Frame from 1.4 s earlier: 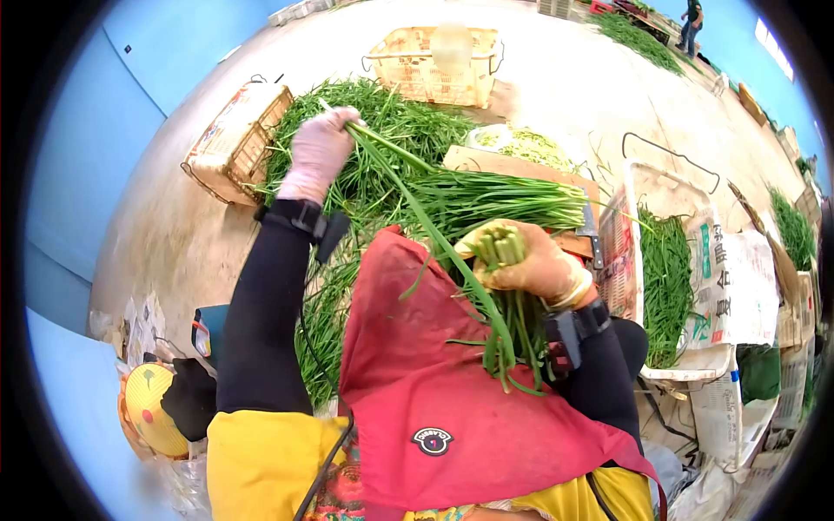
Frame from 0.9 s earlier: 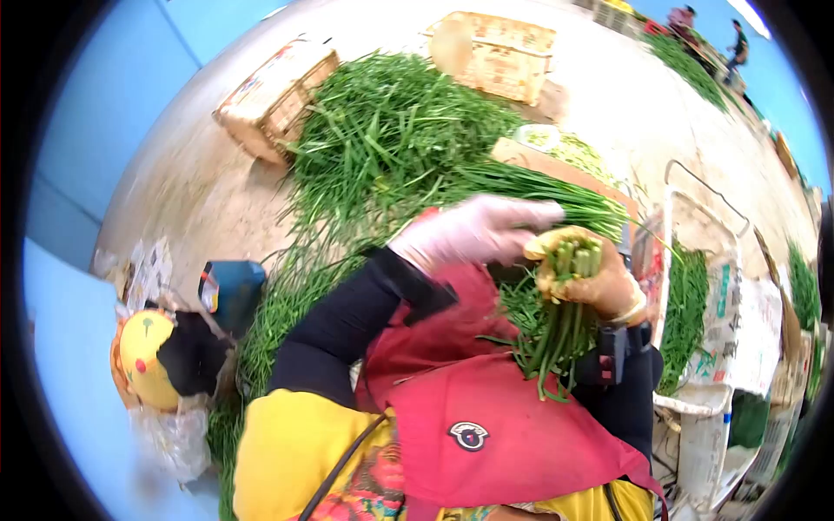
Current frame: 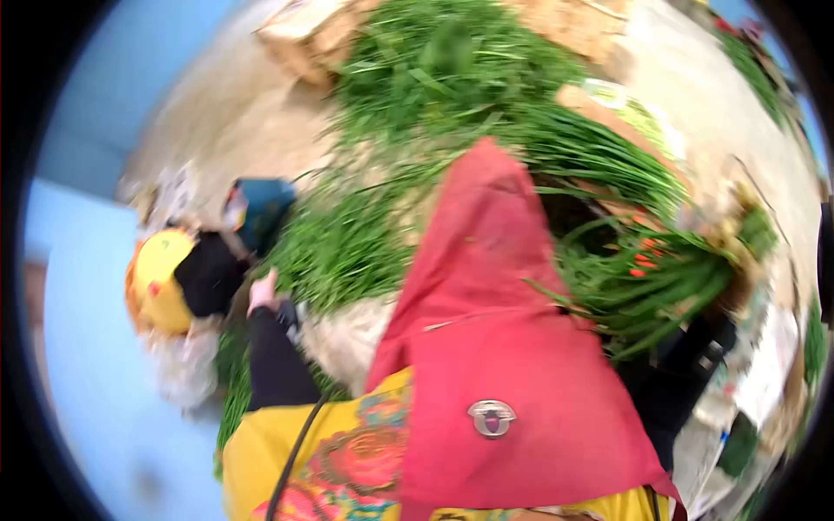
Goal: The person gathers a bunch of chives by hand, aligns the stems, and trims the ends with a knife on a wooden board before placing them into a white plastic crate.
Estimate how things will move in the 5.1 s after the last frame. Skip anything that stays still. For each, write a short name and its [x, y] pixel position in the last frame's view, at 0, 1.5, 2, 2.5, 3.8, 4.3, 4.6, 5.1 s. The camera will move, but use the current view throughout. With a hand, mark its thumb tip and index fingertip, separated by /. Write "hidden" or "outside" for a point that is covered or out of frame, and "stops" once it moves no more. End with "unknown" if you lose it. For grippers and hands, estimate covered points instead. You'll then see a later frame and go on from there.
bunch of green chives: [665, 280] [733, 375] [716, 374] [716, 365] [530, 221] [515, 215] stops
left hand: [283, 284]/[273, 272] [692, 315]/[664, 319] [583, 262]/[567, 232] [745, 300]/[735, 320] [462, 195]/[463, 183] [444, 229]/[457, 205] [437, 222]/[441, 206] [433, 215]/[447, 198]

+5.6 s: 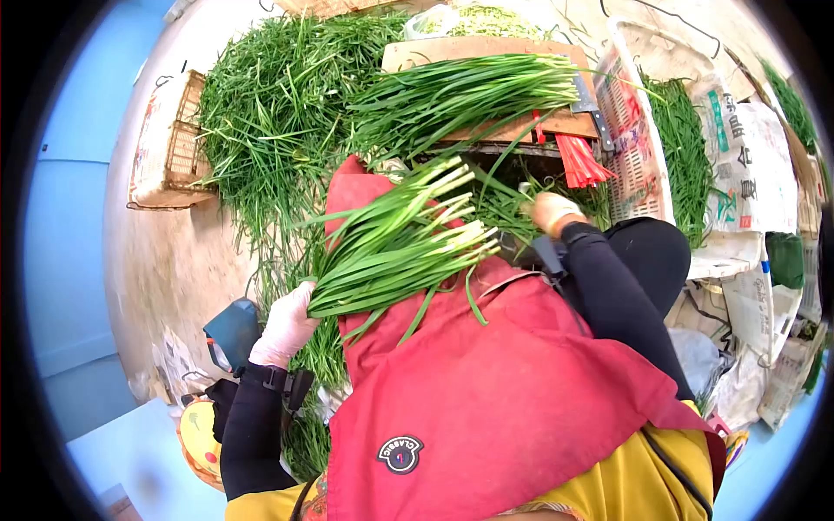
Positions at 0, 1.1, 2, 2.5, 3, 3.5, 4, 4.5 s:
bunch of green chives: [395, 247] [392, 248] [392, 255] [404, 259] [390, 261] [384, 278] [389, 273] [387, 266]
left hand: [322, 304]/[320, 284] [336, 319]/[331, 302] [345, 315]/[342, 301] [347, 312]/[343, 304] [331, 314]/[326, 302] [303, 318]/[305, 300] [307, 318]/[311, 301] [326, 316]/[324, 298]
right hand: [526, 206]/[538, 210] [480, 224]/[488, 255] [465, 232]/[431, 215] [511, 206]/[477, 188] [526, 223]/[510, 188] [438, 183]/[434, 180] [445, 197]/[443, 172] [455, 197]/[447, 190]

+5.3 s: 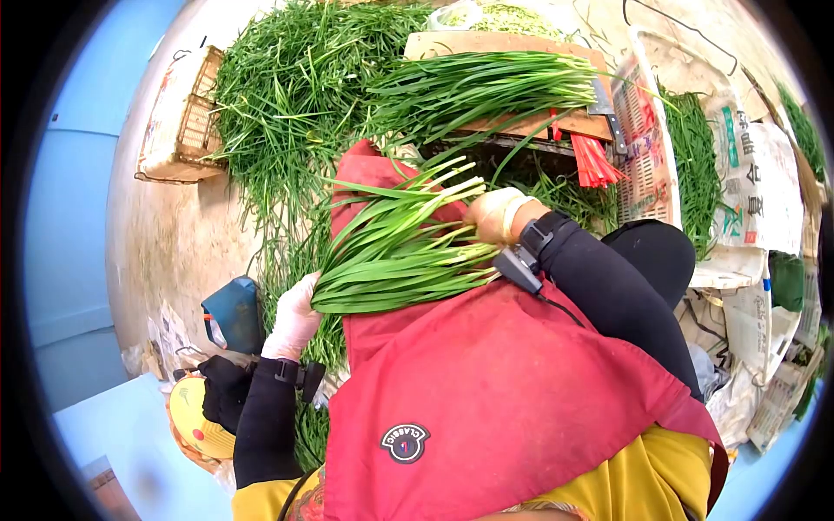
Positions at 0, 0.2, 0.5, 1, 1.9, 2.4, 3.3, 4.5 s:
bunch of green chives: [395, 250] [401, 251] [401, 249] [397, 246] [427, 265] [479, 258] [450, 245] [471, 244]
left hand: [329, 292]/[329, 272] [329, 297]/[329, 278] [343, 308]/[339, 295] [347, 313]/[344, 297] [341, 382]/[360, 339] [481, 316]/[498, 244] [468, 284]/[468, 213] [483, 258]/[492, 230]
right hand: [482, 237]/[476, 229] [529, 227]/[533, 223] [513, 218]/[504, 206] [509, 236]/[511, 239] [489, 174]/[452, 152] [520, 182]/[478, 151] [561, 202]/[550, 196] [495, 242]/[471, 222]

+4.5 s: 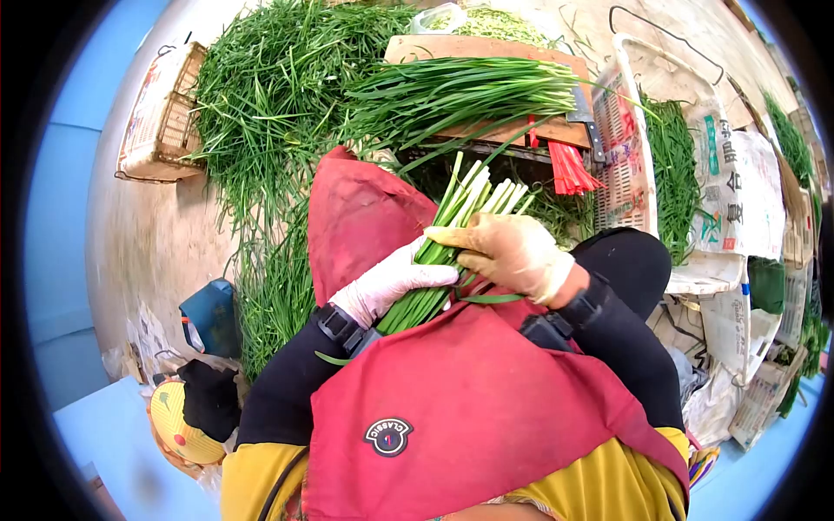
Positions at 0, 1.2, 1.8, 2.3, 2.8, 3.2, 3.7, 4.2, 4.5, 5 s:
bunch of green chives: [443, 254] [448, 249] [445, 255] [450, 253] [442, 252] [450, 250] [435, 241] [447, 243] [456, 243] [463, 252]
left hand: [455, 269]/[465, 240] [440, 246]/[464, 247] [453, 261]/[468, 237] [449, 270]/[463, 238] [435, 256]/[451, 228] [449, 310]/[460, 233] [415, 254]/[447, 230] [454, 279]/[465, 238] [455, 281]/[465, 241] [465, 288]/[476, 249]
right hand: [467, 253]/[444, 233] [595, 165]/[572, 152] [481, 221]/[473, 207] [529, 167]/[531, 167] [511, 244]/[511, 254] [505, 240]/[508, 241] [552, 256]/[547, 223] [473, 195]/[466, 171] [512, 163]/[514, 148] [492, 216]/[484, 210]

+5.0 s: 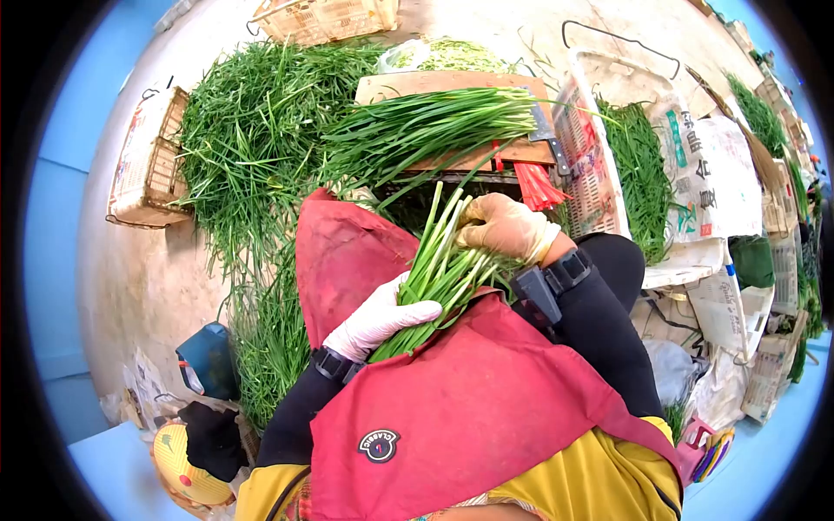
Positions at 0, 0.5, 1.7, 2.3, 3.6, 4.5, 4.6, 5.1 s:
bunch of green chives: [437, 274] [438, 273] [401, 310] [592, 161] [426, 72] [414, 86] stops
left hand: [440, 304]/[448, 270] [438, 302]/[447, 267] [489, 258]/[497, 144] [311, 233]/[318, 206] [426, 83]/[431, 59] [424, 96]/[425, 85] stops
right hand: [460, 237]/[453, 234] [488, 188]/[480, 178] [473, 221]/[453, 208] [764, 208]/[762, 190] [545, 97]/[539, 76] [448, 91]/[453, 94] [448, 93]/[451, 97] [421, 129]/[429, 134]

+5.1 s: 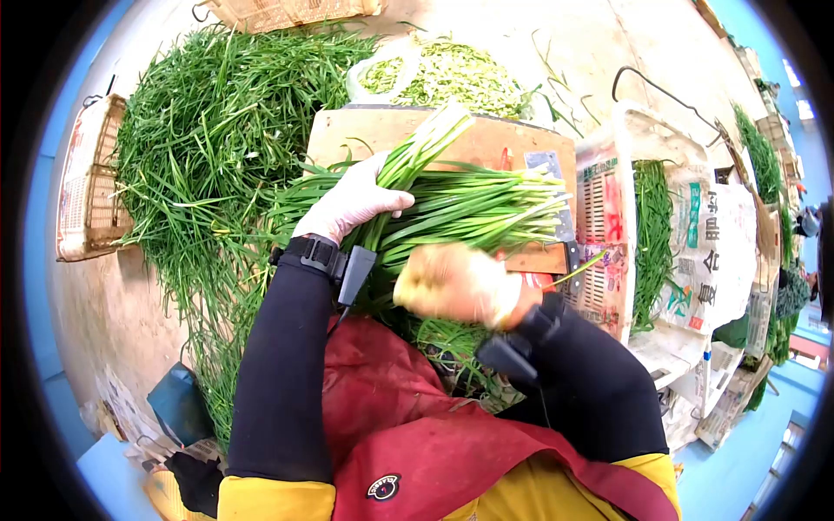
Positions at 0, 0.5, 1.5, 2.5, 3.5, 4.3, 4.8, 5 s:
bunch of green chives: [397, 172] [388, 155] [350, 120] [445, 245] [302, 504] outside outside outside
left hand: [410, 198]/[415, 163] [400, 186]/[409, 141] [361, 170]/[365, 113] [426, 272]/[451, 198] [290, 485]/[229, 520] outside outside outside
right hand: [409, 295]/[419, 292] [559, 195]/[546, 169] [542, 173]/[529, 170] [519, 274]/[493, 247] [575, 423]/[564, 407] outside outside/[557, 519] [495, 519]/[488, 492]

